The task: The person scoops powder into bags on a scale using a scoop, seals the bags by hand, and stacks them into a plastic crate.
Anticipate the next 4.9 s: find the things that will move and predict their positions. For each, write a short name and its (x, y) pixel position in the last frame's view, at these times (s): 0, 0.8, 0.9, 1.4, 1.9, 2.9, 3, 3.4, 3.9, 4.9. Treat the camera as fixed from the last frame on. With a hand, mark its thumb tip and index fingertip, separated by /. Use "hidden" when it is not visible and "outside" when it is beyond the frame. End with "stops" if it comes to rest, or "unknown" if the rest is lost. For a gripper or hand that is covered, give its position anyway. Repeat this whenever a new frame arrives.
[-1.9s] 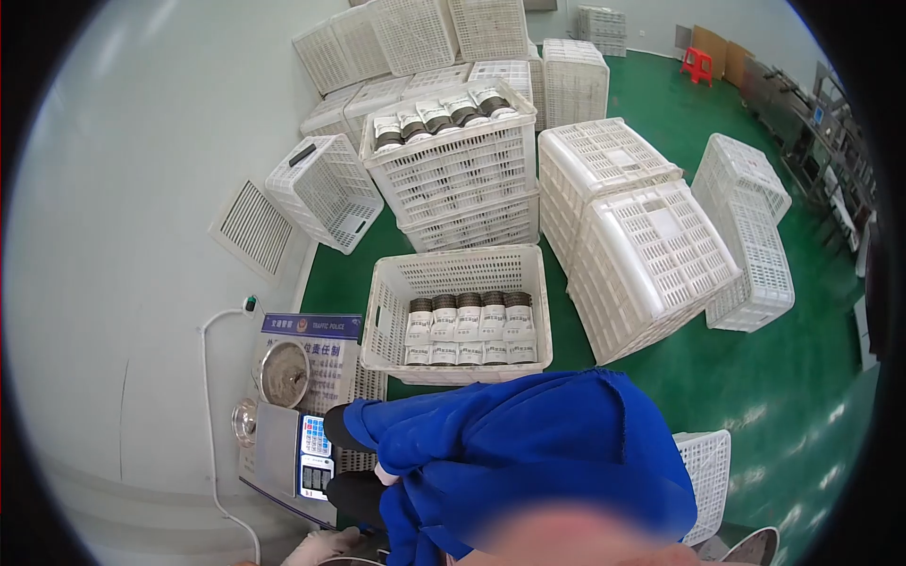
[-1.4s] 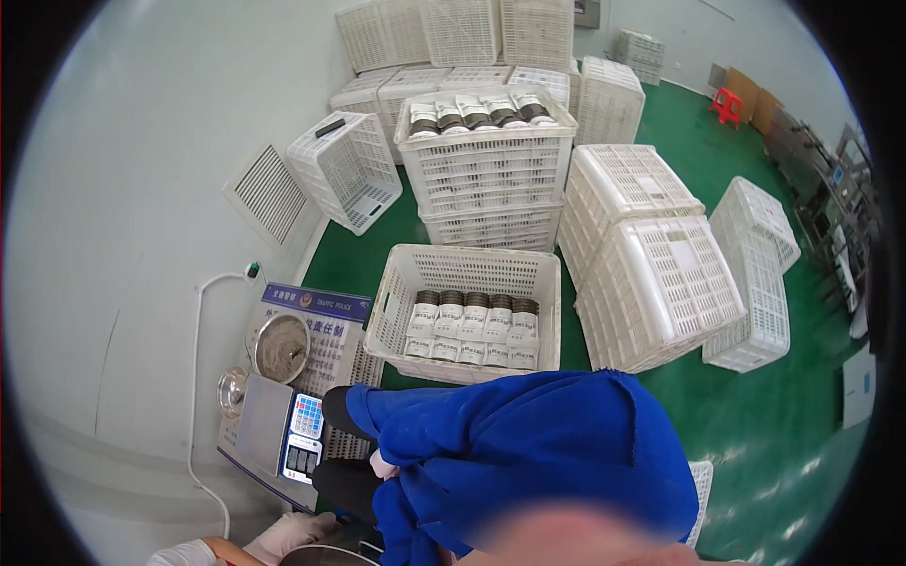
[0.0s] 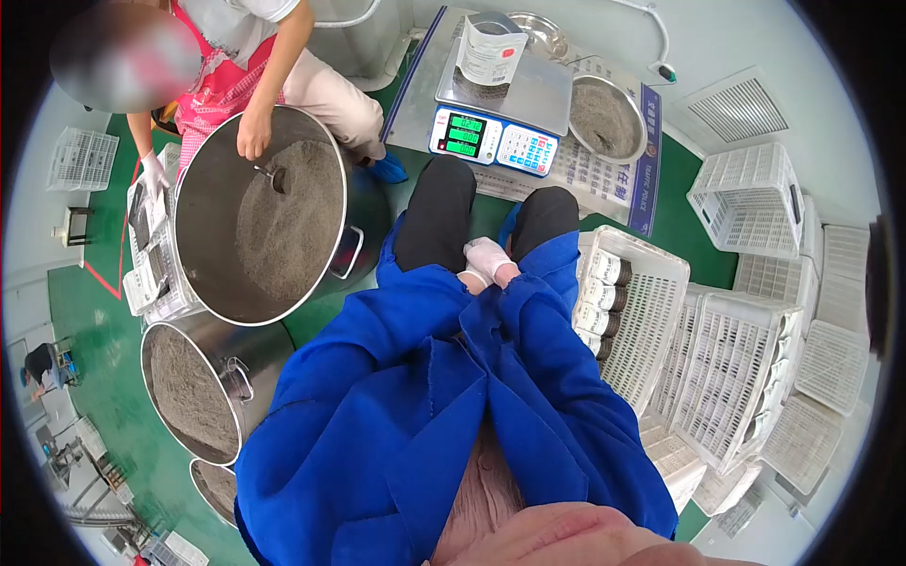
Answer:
white and brown powder pouch: (490, 58) (490, 58) (490, 58) (509, 65) (600, 259) (587, 288) (589, 294) (583, 293) (584, 288) (619, 301)
left hand: (503, 287)/(495, 286) (525, 141)/(520, 152) (529, 62)/(517, 50) (518, 72)/(507, 71) (583, 254)/(590, 250) (581, 283)/(598, 278) (584, 296)/(599, 288) (581, 294)/(596, 289) (618, 294)/(628, 289) (589, 274)/(583, 291)
right hand: (464, 245)/(467, 254) (491, 210)/(492, 215) (484, 216)/(484, 216) (477, 236)/(475, 228) (721, 233)/(729, 214) (641, 314)/(647, 299) (634, 319)/(639, 305) (640, 323)/(641, 317) (643, 314)/(648, 312) (662, 313)/(656, 308)

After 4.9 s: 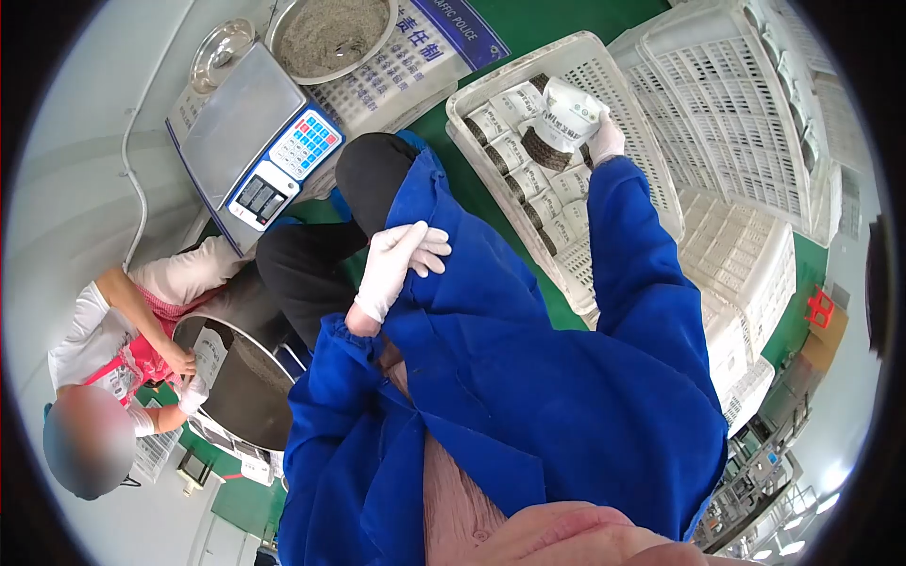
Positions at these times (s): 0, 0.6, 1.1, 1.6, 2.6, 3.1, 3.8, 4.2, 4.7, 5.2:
white and brown powder pouch: (562, 123) (532, 98) stops
left hand: (421, 224)/(442, 237) (411, 214)/(436, 229) (338, 245)/(356, 238) (335, 227)/(350, 218) (332, 235)/(349, 226) (338, 227)/(353, 218) unknown
right hand: (604, 109)/(594, 108) (530, 185)/(534, 184) (320, 225)/(310, 204) (330, 242)/(330, 243) (335, 241)/(332, 243) stops

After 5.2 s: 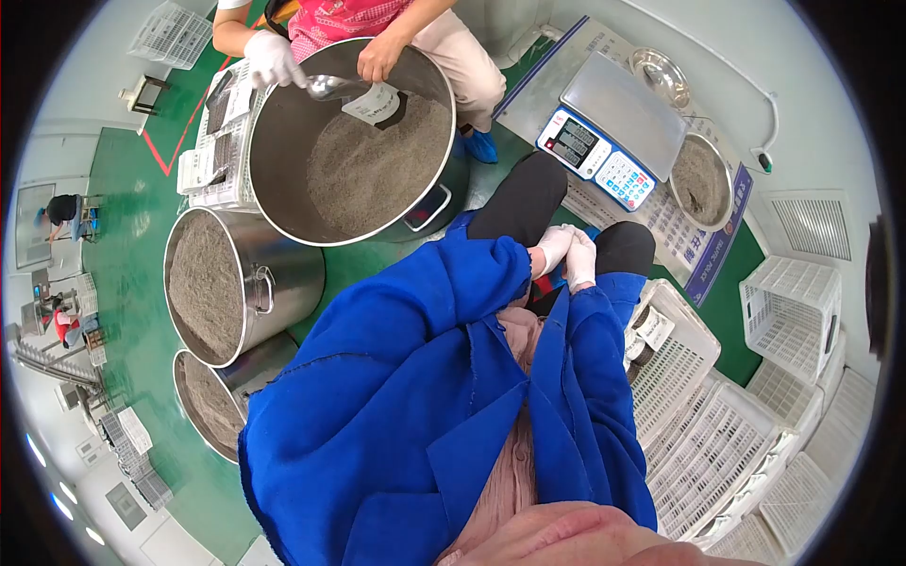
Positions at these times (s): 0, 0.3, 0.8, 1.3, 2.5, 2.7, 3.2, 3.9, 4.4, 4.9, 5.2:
small metal scoop: (695, 202) (695, 202) (695, 202) (695, 202) (695, 202) (695, 202) (695, 202) (697, 204) (737, 185) (670, 49) (671, 52)
left hand: (570, 226)/(577, 236) (570, 227)/(576, 236) (571, 225)/(576, 237) (571, 225)/(576, 234) (571, 223)/(577, 235) (575, 222)/(582, 235) (589, 244)/(590, 254) stops

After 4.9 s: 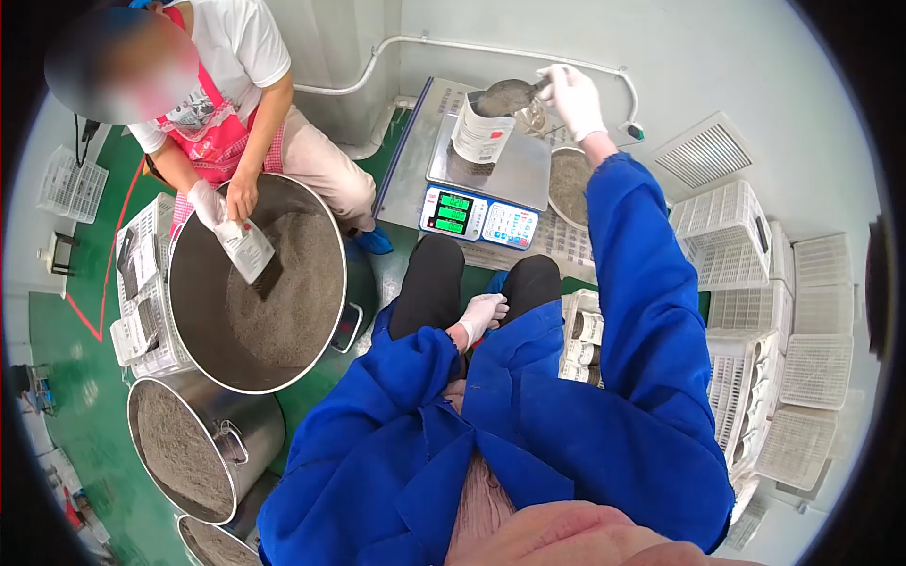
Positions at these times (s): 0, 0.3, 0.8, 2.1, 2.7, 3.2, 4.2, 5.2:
white and brown powder pouch: (483, 133) (483, 133) (483, 133) (521, 137) (581, 152) (453, 142) (581, 162) (470, 112)
small metal scoop: (508, 96) (511, 97) (582, 205) (585, 215) stops
left hand: (499, 294)/(508, 301) (499, 295)/(507, 301) (502, 294)/(507, 298) (541, 134)/(531, 129) (585, 139)/(575, 135) (471, 131)/(463, 127) (586, 147)/(576, 147) (490, 93)/(481, 92)
right hand: (554, 71)/(541, 75) (569, 84)/(552, 86) (596, 190)/(594, 194) (582, 332)/(584, 318) (556, 340)/(561, 321) (555, 342)/(559, 326) (558, 343)/(562, 326) (558, 332)/(559, 317)

